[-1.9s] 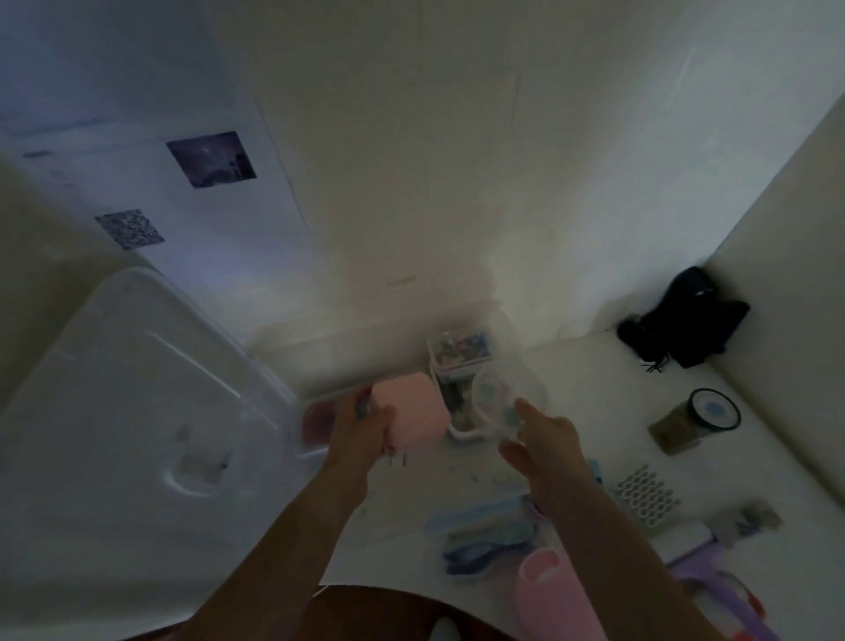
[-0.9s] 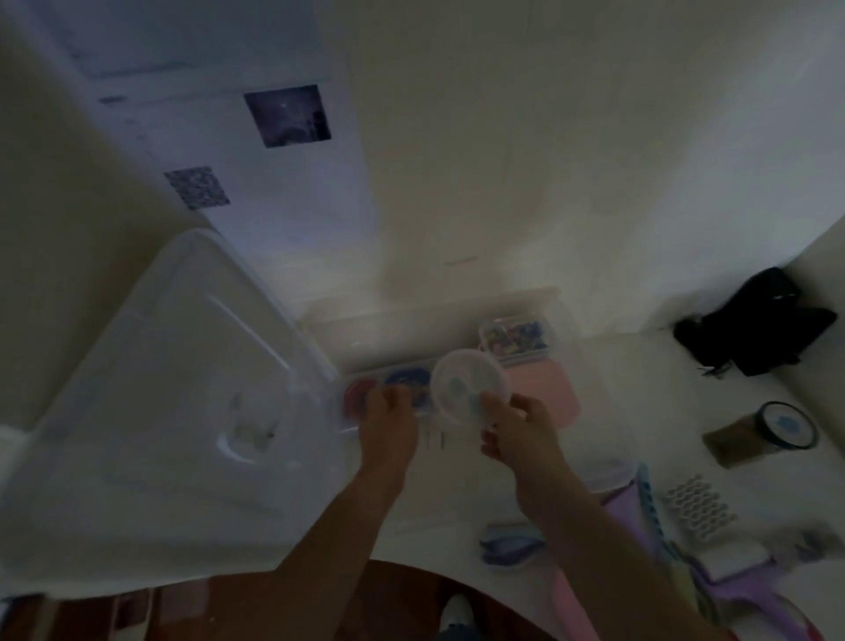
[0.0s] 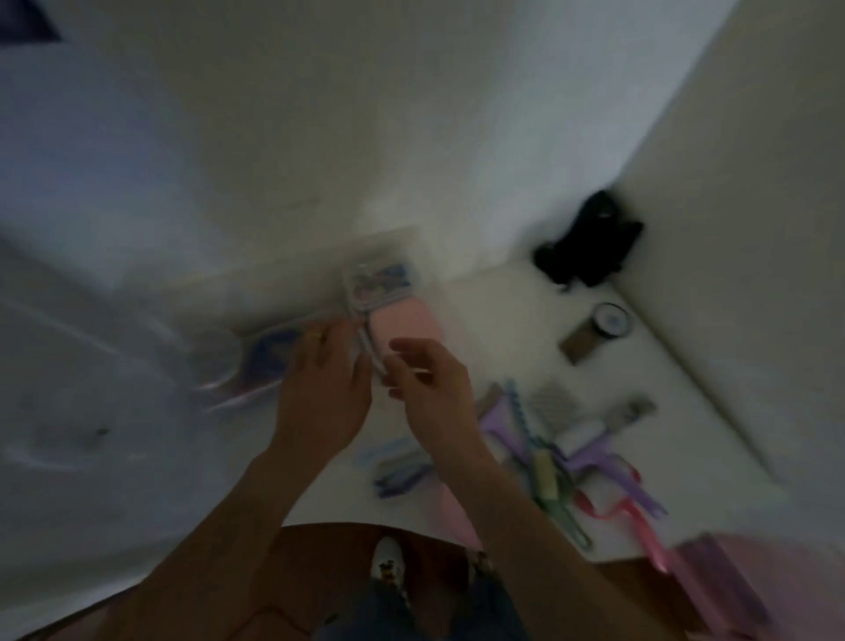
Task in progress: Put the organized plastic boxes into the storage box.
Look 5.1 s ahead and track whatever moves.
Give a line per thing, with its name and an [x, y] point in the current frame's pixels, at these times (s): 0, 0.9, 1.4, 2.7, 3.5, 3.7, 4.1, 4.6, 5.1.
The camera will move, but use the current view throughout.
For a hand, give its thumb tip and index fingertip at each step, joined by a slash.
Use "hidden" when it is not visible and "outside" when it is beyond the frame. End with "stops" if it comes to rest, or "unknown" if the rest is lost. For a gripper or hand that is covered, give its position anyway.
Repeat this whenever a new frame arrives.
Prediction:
round pink container: [456, 515] [518, 500] [503, 500] [299, 334] [316, 320] stops
jar with black-rimmed lid: [595, 332] [595, 332] [595, 332] [595, 332] [595, 332] [595, 332] [609, 320] [493, 248] [396, 370]
left hand: [359, 356]/[356, 331] [504, 488]/[474, 461] [497, 500]/[459, 476] [285, 349]/[280, 345] [555, 357]/[546, 334] [600, 353]/[591, 330] [600, 324]/[609, 318] [500, 295]/[472, 236] [390, 406]/[380, 363]
right hand: [388, 359]/[388, 348] [637, 453]/[638, 440] [518, 495]/[519, 473] [299, 358]/[325, 338] [586, 355]/[592, 338] [616, 333]/[642, 298] [601, 328]/[618, 299] [525, 203]/[516, 197] [395, 357]/[413, 351]

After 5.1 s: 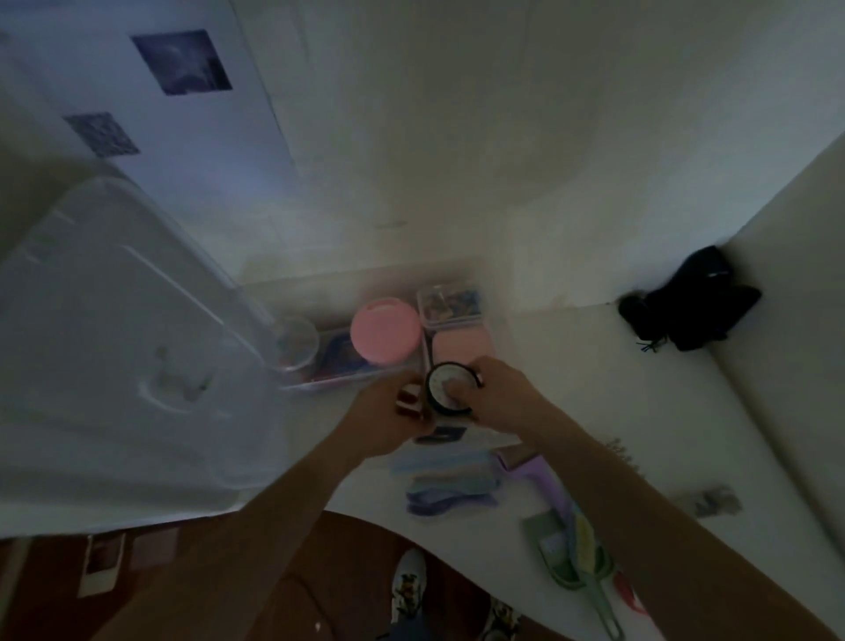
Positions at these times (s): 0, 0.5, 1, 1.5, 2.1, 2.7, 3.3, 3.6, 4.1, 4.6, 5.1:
jar with black-rimmed lid: [446, 394] [469, 415] stops
slim clear plastic case: [706, 502] [706, 502] [706, 502] [706, 502] [706, 502] [736, 503] [559, 529] [466, 527] [342, 443] [337, 436] [352, 437]
left hand: [431, 427]/[432, 385] [464, 426]/[466, 426] [461, 402]/[449, 416] [598, 511]/[591, 471] [615, 518]/[603, 480] [618, 522]/[607, 489] [537, 531]/[532, 525] [431, 511]/[439, 519] [309, 455]/[312, 448] [299, 438]/[308, 432] [318, 438]/[322, 435]
right hand: [446, 383]/[465, 380] [492, 398]/[490, 394] [475, 395]/[483, 398] [613, 574]/[615, 554] [764, 541]/[774, 507] [731, 531]/[756, 514] [591, 541]/[583, 519] [505, 538]/[502, 517] [389, 435]/[391, 424] [383, 425]/[385, 415] [392, 424]/[399, 417]

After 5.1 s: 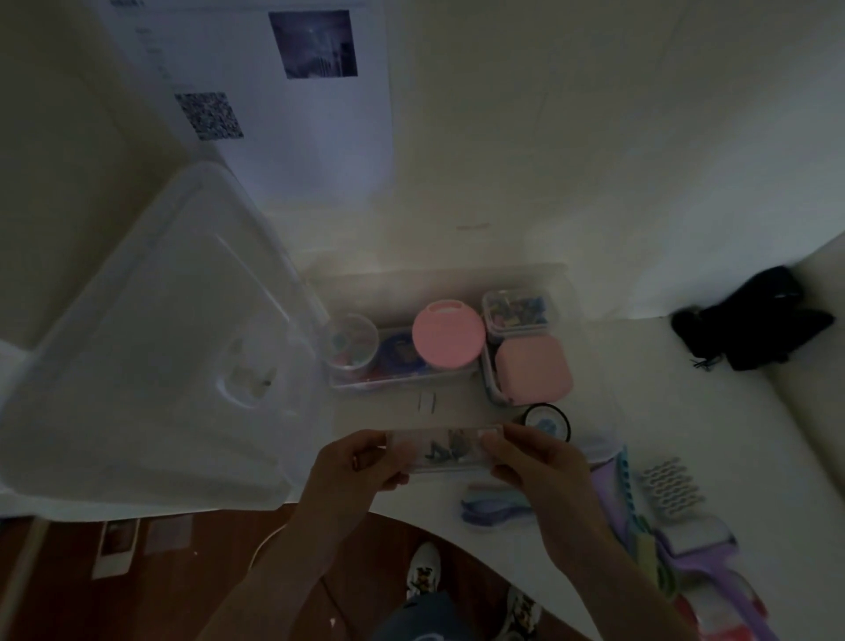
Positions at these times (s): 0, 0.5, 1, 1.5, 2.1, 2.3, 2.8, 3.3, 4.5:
pink square box: [533, 369] [522, 361] [426, 430] [443, 435] stops
slim clear plastic case: [444, 448] [436, 398] [398, 384] [427, 372] [588, 370] [585, 376] [554, 367] [505, 369] [615, 361]
small clear box of colorful clips: [516, 312] [516, 312] [516, 312] [516, 312] [516, 312] [519, 310] [464, 299] [353, 323] [357, 324]
left hand: [408, 447]/[409, 443] [403, 406]/[405, 408] [366, 385]/[367, 385] [400, 369]/[401, 369] [486, 369]/[503, 330] [490, 350]/[504, 329] [429, 327]/[435, 311] [315, 369]/[323, 343] [446, 368]/[440, 375]
right hand: [488, 438]/[490, 430] [499, 379]/[551, 358] [412, 429]/[448, 397] [464, 407]/[471, 381] [604, 375]/[610, 373] [603, 379]/[606, 378] [578, 366]/[570, 365] [519, 358]/[516, 358] [640, 353]/[629, 351]

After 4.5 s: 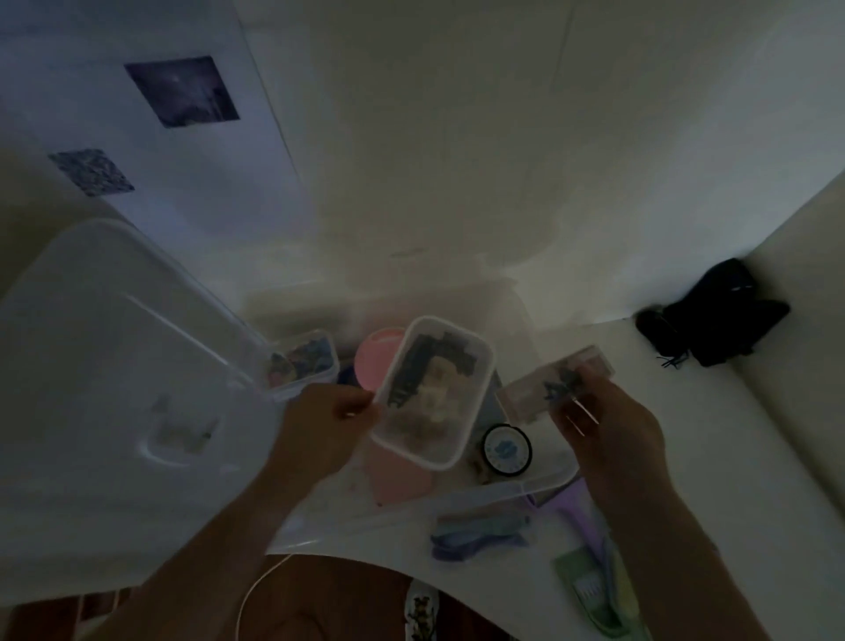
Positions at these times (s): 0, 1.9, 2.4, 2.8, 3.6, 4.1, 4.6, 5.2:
slim clear plastic case: [554, 383] [548, 387] [608, 325] [649, 319] [741, 327] [690, 284] [619, 350] [818, 247]
clear rectangular box with white rim: [432, 391] [357, 541] stops
clear tub with teal contents: hidden [484, 396] [524, 358] [519, 345] [506, 340] [539, 345] [524, 371] [540, 391]
gray-blue rectangular lid: [491, 400] [486, 360] [545, 301] [568, 289] [566, 308] [675, 344] [619, 392] [779, 200]
left hand: [383, 406]/[380, 413] [471, 381]/[462, 372] [498, 320]/[493, 327] [477, 282]/[533, 287] [462, 288]/[516, 281] [627, 397]/[494, 279] [604, 416]/[492, 305] [577, 460]/[483, 335]
right hand: [579, 373]/[567, 372] [522, 346]/[526, 369] [557, 310]/[582, 307] [587, 271]/[607, 292] [649, 306]/[638, 267] [603, 321]/[634, 303] [578, 393]/[664, 387] [761, 236]/[808, 244]

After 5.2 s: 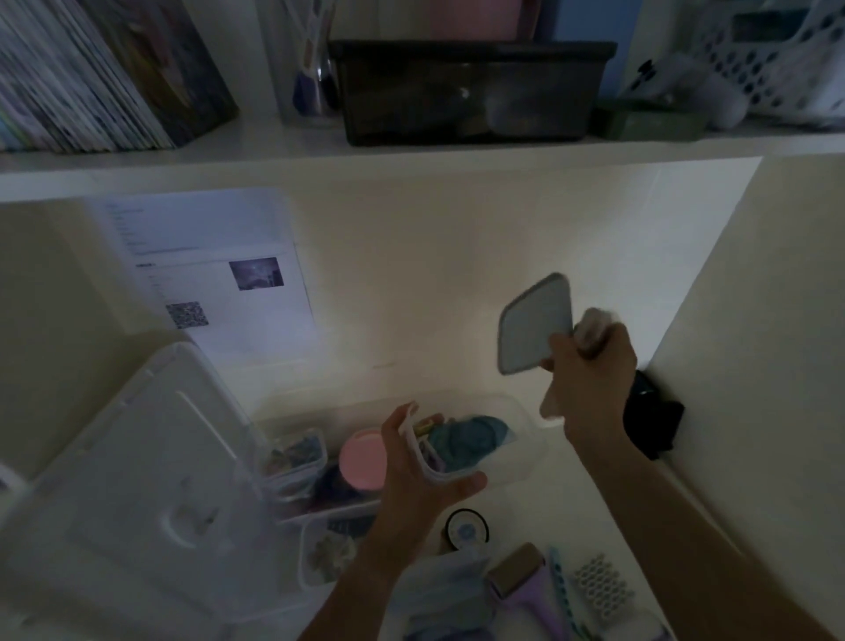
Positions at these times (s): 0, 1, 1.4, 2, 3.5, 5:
slim clear plastic case: [581, 346] [472, 422] [466, 412] [445, 442] hidden hidden
clear tub with teal contents: [459, 440] [458, 459] [466, 455] [445, 463] [455, 478] [430, 489]
gray-blue rectangular lid: [535, 324] [415, 370] [479, 350] [507, 339] [456, 438] [430, 450]
left hand: [485, 485]/[424, 406] [445, 445]/[437, 421] [426, 430]/[431, 434] [402, 429]/[408, 404] [377, 418]/[399, 399] [384, 421]/[387, 403]
right hand: [556, 342]/[576, 345] [459, 395]/[487, 388] [513, 365]/[533, 349] [560, 352]/[556, 329] [496, 413]/[476, 406] [470, 417]/[456, 406]

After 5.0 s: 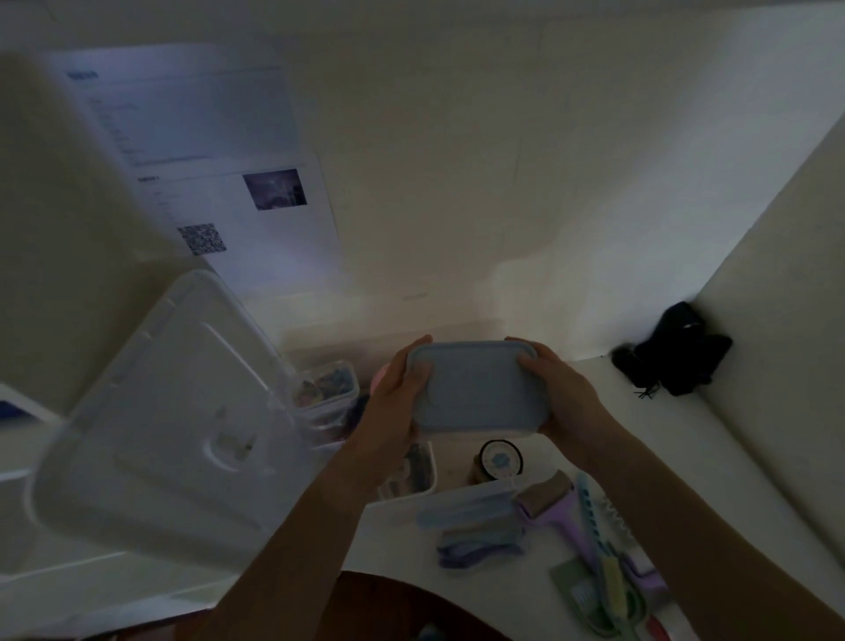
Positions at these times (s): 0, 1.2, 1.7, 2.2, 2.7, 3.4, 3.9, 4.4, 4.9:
pink square box: hidden hidden hidden hidden hidden [414, 482] [414, 482] [413, 477] [423, 467]
clear rectangular box with white rim: [407, 472] [407, 472] [407, 472] [407, 472] [379, 433] [459, 376] [457, 387] stops
clear tub with teal contents: [478, 426] [481, 418] [470, 407] [462, 415] [465, 423] hidden hidden hidden hidden
gray-blue rectangular lid: [477, 386] [482, 393] [468, 391] [462, 396] [464, 408] hidden hidden hidden hidden
left hand: [426, 356]/[427, 337] [474, 397]/[470, 406] unknown
right hand: [519, 352]/[503, 340] [508, 407]/[501, 394] [486, 431]/[481, 427] [471, 431]/[469, 426] [417, 460]/[422, 458] [466, 412]/[467, 409] [473, 427]/[466, 428] [442, 468]/[442, 469] [434, 470]/[433, 458]

